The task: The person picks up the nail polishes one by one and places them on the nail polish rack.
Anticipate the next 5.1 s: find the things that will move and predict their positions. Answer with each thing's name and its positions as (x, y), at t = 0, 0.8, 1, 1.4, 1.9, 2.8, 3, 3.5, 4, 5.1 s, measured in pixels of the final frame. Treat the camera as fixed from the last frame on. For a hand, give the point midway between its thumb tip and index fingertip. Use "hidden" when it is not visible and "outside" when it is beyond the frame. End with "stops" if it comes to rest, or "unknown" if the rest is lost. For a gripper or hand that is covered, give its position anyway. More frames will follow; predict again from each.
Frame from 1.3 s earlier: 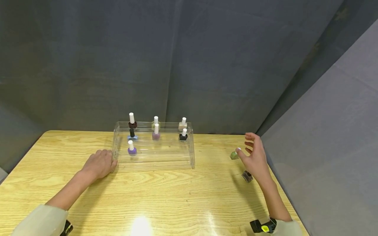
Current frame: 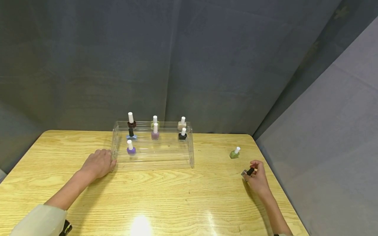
gray glitter nail polish with black cap: (247, 174) (247, 173) (246, 170) (239, 162) (224, 152) (180, 146) (172, 145) (160, 144) (156, 146) (156, 147)
right hand: (252, 168) (252, 169) (250, 166) (243, 158) (228, 150) (186, 144) (178, 143) (166, 142) (162, 144) (162, 146)

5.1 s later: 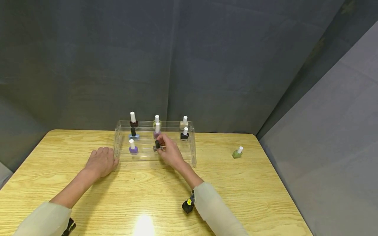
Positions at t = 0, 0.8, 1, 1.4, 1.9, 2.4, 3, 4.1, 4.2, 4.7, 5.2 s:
green nail polish with white cap: (237, 153) (237, 153) (237, 153) (237, 153) (237, 153) (237, 153) (238, 152) (235, 152) (234, 151) (223, 147) (213, 144)
right hand: (164, 145) (168, 143) (176, 141) (194, 138) (223, 136) (242, 142) (239, 147) (241, 149) (239, 148) (229, 144) (218, 142)

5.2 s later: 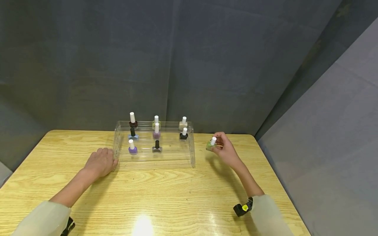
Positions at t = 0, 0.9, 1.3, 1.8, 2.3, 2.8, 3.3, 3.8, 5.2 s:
green nail polish with white cap: (211, 144) (189, 141) (185, 144) (183, 146) stops
right hand: (217, 142) (195, 140) (192, 142) (190, 144) (190, 144) (190, 144) (189, 144) (190, 143) (204, 144)

